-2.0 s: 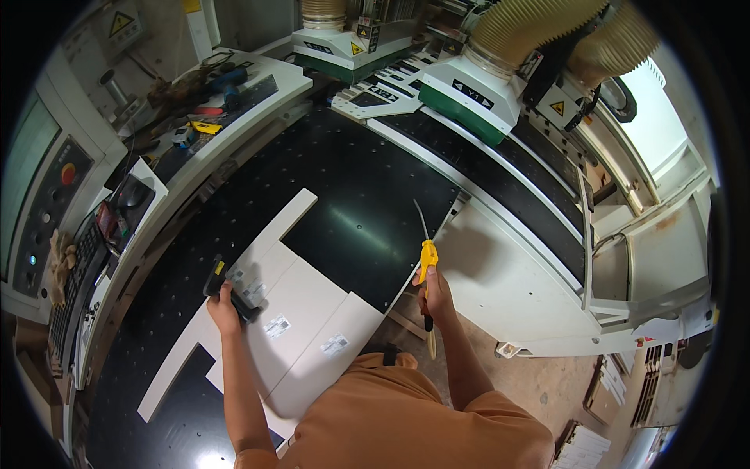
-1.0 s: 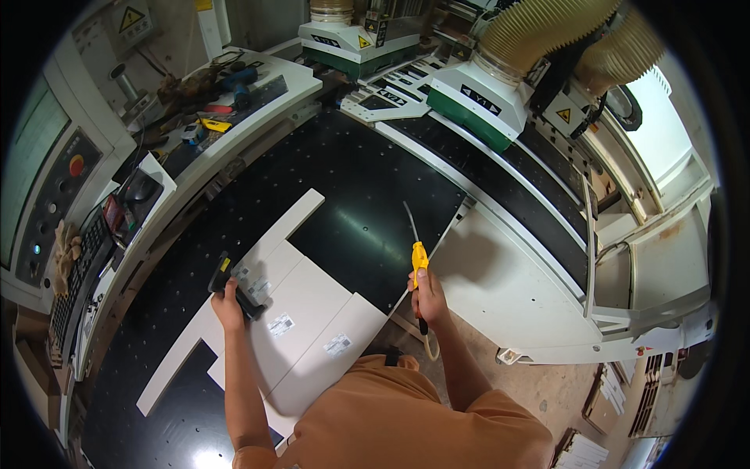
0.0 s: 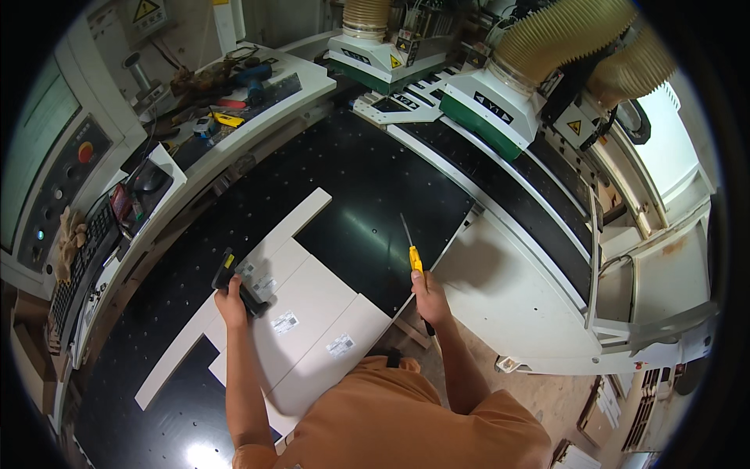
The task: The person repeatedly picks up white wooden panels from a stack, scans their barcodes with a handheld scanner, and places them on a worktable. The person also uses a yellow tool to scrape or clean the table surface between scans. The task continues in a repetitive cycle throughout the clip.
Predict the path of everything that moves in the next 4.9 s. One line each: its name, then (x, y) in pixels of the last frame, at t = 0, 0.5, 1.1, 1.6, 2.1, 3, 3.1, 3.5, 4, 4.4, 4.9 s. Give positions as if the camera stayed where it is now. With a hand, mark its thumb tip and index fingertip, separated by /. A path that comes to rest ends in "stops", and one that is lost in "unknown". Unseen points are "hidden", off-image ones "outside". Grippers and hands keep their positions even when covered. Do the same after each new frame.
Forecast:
yellow air blow gun: (415, 260) (421, 256) (417, 256) (420, 255) (400, 251) (396, 263) (416, 256) (418, 260) (371, 327) (412, 263) (459, 248)
right hand: (415, 272)/(416, 286) (420, 268)/(422, 280) (416, 268)/(420, 279) (419, 266)/(417, 278) (401, 261)/(400, 271) (400, 271)/(401, 287) (415, 266)/(413, 282) (419, 272)/(412, 281) (387, 332)/(383, 348) (420, 277)/(402, 278) (453, 260)/(440, 262)

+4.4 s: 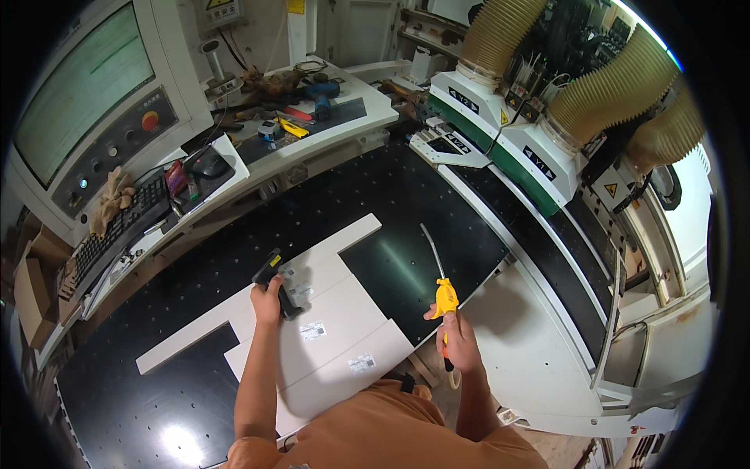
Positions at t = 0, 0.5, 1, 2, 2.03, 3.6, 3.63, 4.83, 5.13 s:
black handheld barcode scanner: (274, 279) (274, 280) (271, 280) (268, 287) (268, 286) (256, 369) (255, 367) (248, 362) (243, 421)
yellow air blow gun: (445, 298) (489, 291) (498, 297) hidden hidden hidden hidden hidden hidden
long white strip with drilled holes and label: (248, 297) (248, 297) (248, 297) (248, 297) (248, 297) (308, 354) (307, 355) (301, 352) (297, 390)
long narrow white strip: hidden hidden (401, 136) (277, 189) (273, 189) (267, 219) (271, 213) (303, 163) (303, 163)
left hand: (278, 275)/(279, 280) (276, 276)/(277, 277) (274, 277)/(276, 282) (275, 281)/(279, 291) (274, 280)/(277, 291) (260, 365)/(257, 360) (259, 364)/(257, 360) (250, 358)/(257, 360) (241, 421)/(243, 414)
right hand: (450, 312)/(433, 310) (483, 301)/(470, 301) (491, 298)/(483, 301) (291, 207)/(287, 190) (280, 207)/(276, 188) (291, 222)/(289, 205) (298, 210)/(300, 194) (327, 170)/(332, 161) (335, 179)/(338, 168)

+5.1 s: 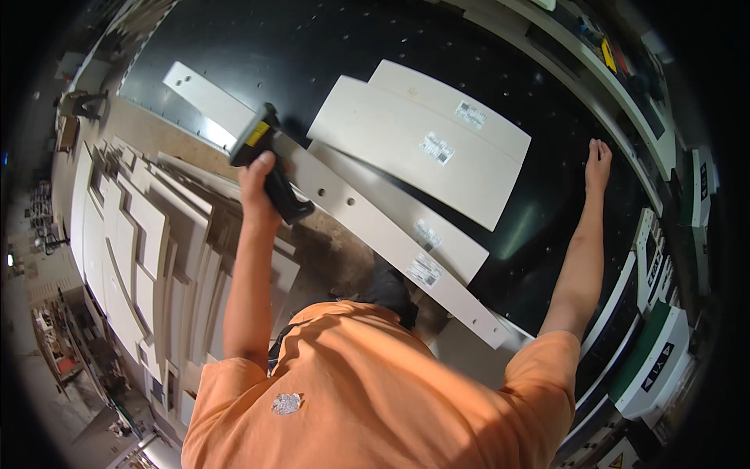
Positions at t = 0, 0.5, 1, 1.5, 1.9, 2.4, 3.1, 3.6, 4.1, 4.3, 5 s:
black handheld barcode scanner: (265, 158) (175, 374) (228, 447) (242, 451) (262, 453) (256, 458) (207, 410) (189, 394) (181, 384) (183, 386) (191, 384)
long white strip with drilled holes and label: (342, 199) (227, 360) (237, 420) (225, 410) (235, 417) (232, 422) (213, 417) (185, 355) (182, 366) (183, 370) (182, 387)
left hand: (262, 157)/(274, 154) (171, 376)/(172, 365) (225, 447)/(227, 442) (239, 452)/(241, 448) (258, 456)/(261, 453) (253, 459)/(255, 455) (204, 409)/(208, 405) (186, 394)/(191, 391) (177, 383)/(182, 380) (179, 384)/(184, 381) (188, 383)/(193, 380)
right hand: (591, 141)/(600, 141) (341, 367)/(314, 319) (255, 383)/(240, 367) (199, 336)/(193, 340) (192, 351)/(187, 358) (194, 360)/(189, 364) (199, 373)/(196, 372) (189, 336)/(185, 331) (184, 346)/(180, 343) (186, 350)/(182, 347) (187, 389)/(185, 388)

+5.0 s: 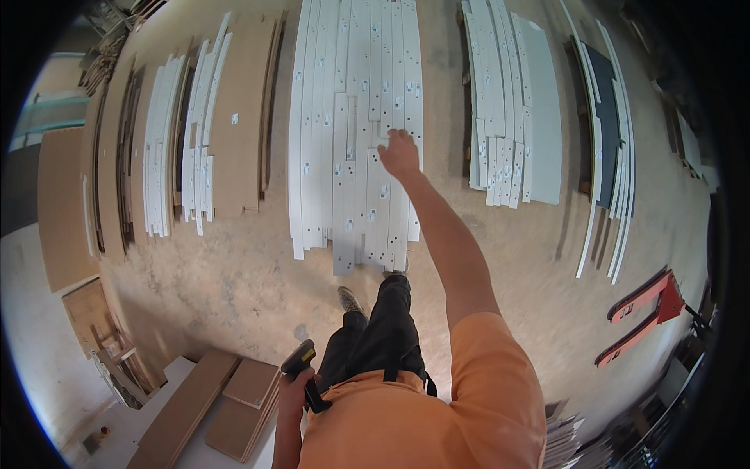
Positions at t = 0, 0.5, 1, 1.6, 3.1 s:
black handheld barcode scanner: (302, 368) (292, 365) (327, 414) outside outside
left hand: (308, 368)/(310, 368) (299, 369)/(303, 369) (329, 422)/(327, 419) outside outside
right hand: (382, 153)/(391, 141) (405, 323)/(414, 321) (387, 391)/(390, 388) (317, 424)/(315, 421) outside/(333, 468)

